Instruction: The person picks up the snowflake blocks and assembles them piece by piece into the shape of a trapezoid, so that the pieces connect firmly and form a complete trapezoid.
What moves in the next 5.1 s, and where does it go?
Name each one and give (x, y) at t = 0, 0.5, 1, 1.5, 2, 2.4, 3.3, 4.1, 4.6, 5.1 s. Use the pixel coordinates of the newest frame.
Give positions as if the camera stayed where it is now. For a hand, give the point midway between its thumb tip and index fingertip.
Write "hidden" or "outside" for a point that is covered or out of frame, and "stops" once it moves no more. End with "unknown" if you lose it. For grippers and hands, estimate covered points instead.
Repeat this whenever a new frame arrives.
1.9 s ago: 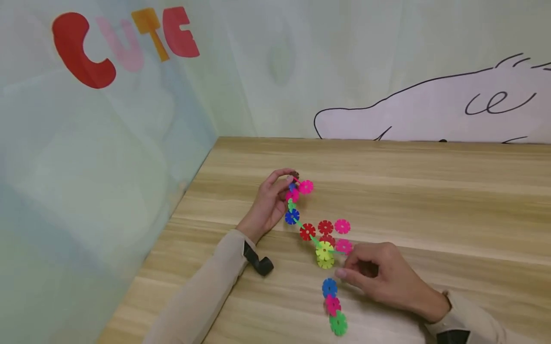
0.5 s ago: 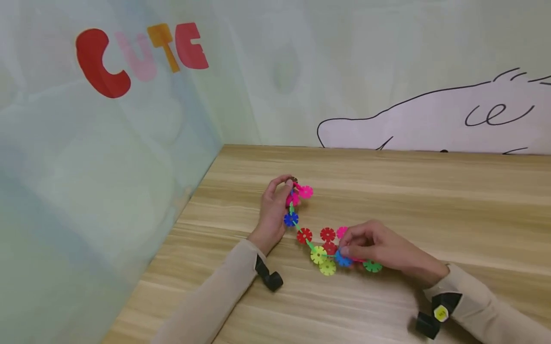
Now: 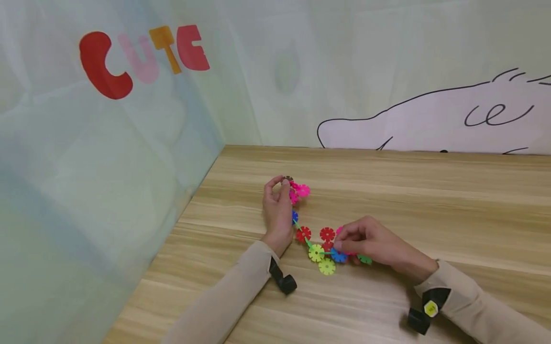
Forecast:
multicolored snowflake block chain: (304, 234) (303, 235) (310, 240) (317, 240) (317, 242) (317, 242) (319, 241) (319, 241) stops
pink snowflake block: (340, 231) (340, 231) (340, 231) (343, 225) (340, 213) (334, 208) (319, 201) (316, 200) (314, 197) (315, 203)
left hand: (275, 178) (274, 181) (276, 187) (279, 186) (280, 186) (280, 186) (281, 187) (283, 187) stops
right hand: (323, 248) (327, 241) (333, 227) (333, 223) (331, 215) (325, 209) (312, 204) (308, 203) (307, 202) (307, 206)

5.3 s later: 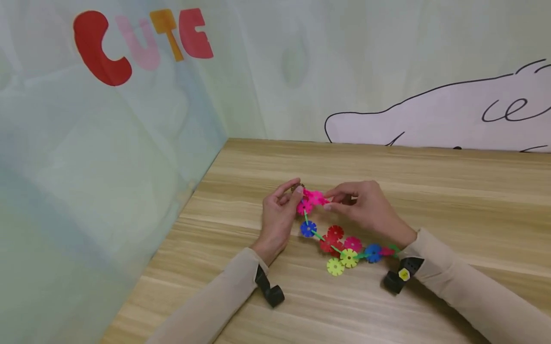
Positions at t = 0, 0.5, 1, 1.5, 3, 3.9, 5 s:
multicolored snowflake block chain: (326, 244) (314, 240) (315, 239) (315, 239) (319, 240) stops
red snowflake block: (336, 232) (336, 232) (337, 230) (339, 226) (334, 210) (333, 208) (331, 205)
right hand: (315, 203) (325, 221) (324, 229) (325, 227) (324, 207) (322, 205) (342, 218)

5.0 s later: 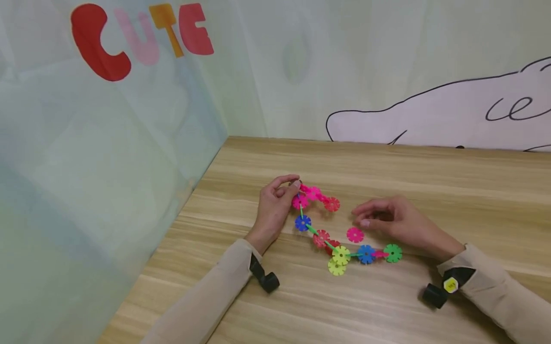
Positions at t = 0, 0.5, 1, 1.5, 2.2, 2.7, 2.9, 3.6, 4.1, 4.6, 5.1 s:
multicolored snowflake block chain: (321, 239) (321, 239) (321, 239) (321, 239) (321, 239) (321, 240) (320, 240) (321, 245) (319, 241) (299, 237) (288, 241)
pink snowflake block: (323, 199) (323, 200) (323, 200) (323, 200) (324, 200) (323, 200) (324, 200) (327, 201) (324, 201) (315, 199) (309, 204)
red snowflake block: (332, 204) (332, 204) (332, 205) (332, 205) (332, 205) (333, 205) (333, 206) (336, 207) (333, 207) (324, 206) (316, 212)
pink snowflake block: (355, 234) (355, 234) (364, 222) (361, 214) (352, 214) (348, 213) (347, 213) (347, 214) (344, 215) (335, 216) (326, 222)
right hand: (344, 218) (341, 229) (347, 216) (347, 216) (340, 217) (335, 218) (334, 218) (333, 219) (332, 217) (331, 223) (327, 232)

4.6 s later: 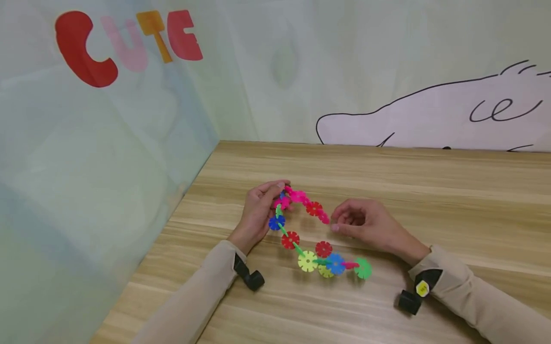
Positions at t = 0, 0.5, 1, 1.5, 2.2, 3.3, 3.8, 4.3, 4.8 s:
multicolored snowflake block chain: (290, 240) (279, 244) (269, 242) (273, 240) (273, 240) (273, 241) (281, 241) (285, 242) (286, 243)
pink snowflake block: (306, 202) (300, 206) (293, 206) (295, 204) stops
red snowflake block: (314, 208) (307, 214) (300, 214) (301, 212) (302, 211) (302, 212) (304, 209) (306, 209) (304, 213)
pink snowflake block: (324, 218) (314, 224) (307, 224) (309, 221) (310, 221) (310, 221) (311, 220) (314, 219) (311, 224)
red snowflake block: (324, 249) (324, 249) (335, 238) (334, 224) (325, 230) (318, 235) stops
right hand: (322, 225) (317, 234) (320, 237) (322, 223) (316, 228) (308, 232) stops

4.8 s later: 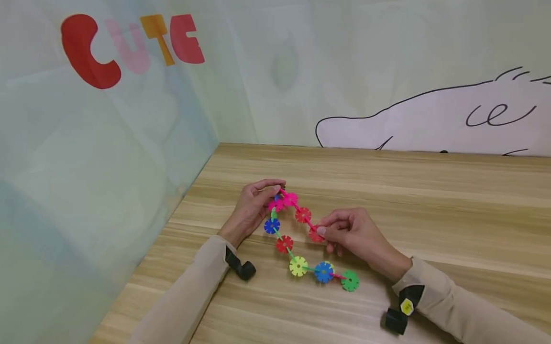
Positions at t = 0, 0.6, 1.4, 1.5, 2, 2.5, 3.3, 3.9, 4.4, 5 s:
multicolored snowflake block chain: (285, 245) (286, 254) (285, 266) (285, 266) (283, 268) (305, 270) (333, 265) stops
red snowflake block: (303, 215) (303, 214) hidden hidden hidden (292, 223) (314, 224) stops
red snowflake block: (317, 234) (320, 233) (315, 234) (314, 232) (312, 227) (318, 214) (334, 212) (334, 212) (334, 213) (333, 217)
yellow snowflake block: (329, 265) (329, 265) (329, 265) (329, 265) (324, 263) (355, 213) (355, 207) (353, 206) (347, 209) (344, 212)
left hand: (273, 185) (297, 217) (298, 228) (296, 226) (291, 224) (298, 219) (317, 215) stops
right hand: (308, 229) (310, 227) (310, 227) (310, 230) (310, 253) (342, 207) (343, 205) (341, 204) (337, 208) (333, 211)

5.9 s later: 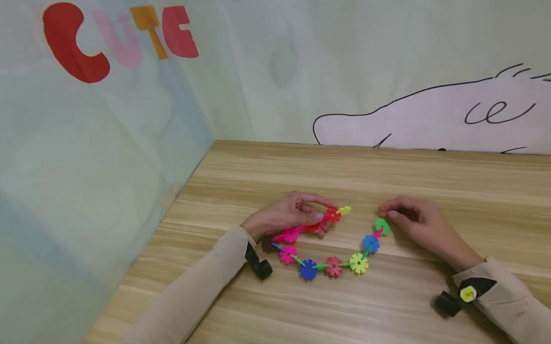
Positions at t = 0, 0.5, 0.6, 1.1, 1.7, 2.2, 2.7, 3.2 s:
multicolored snowflake block chain: (334, 267) (331, 274) (330, 275) (330, 273) (330, 269) (330, 268) (331, 269) (349, 280)
red snowflake block: (313, 227) (312, 229) (313, 229) (313, 229) (313, 229) (314, 229) (314, 230) (322, 241)
red snowflake block: (332, 215) (333, 217) (334, 217) (334, 217) (334, 218) (335, 218) (335, 219) (343, 227)
left hand: (319, 213) (320, 214) (320, 214) (320, 215) (320, 216) (320, 215) (322, 214) (325, 226)
right hand: (369, 211) (367, 227) (368, 228) (361, 214) (349, 204) stops

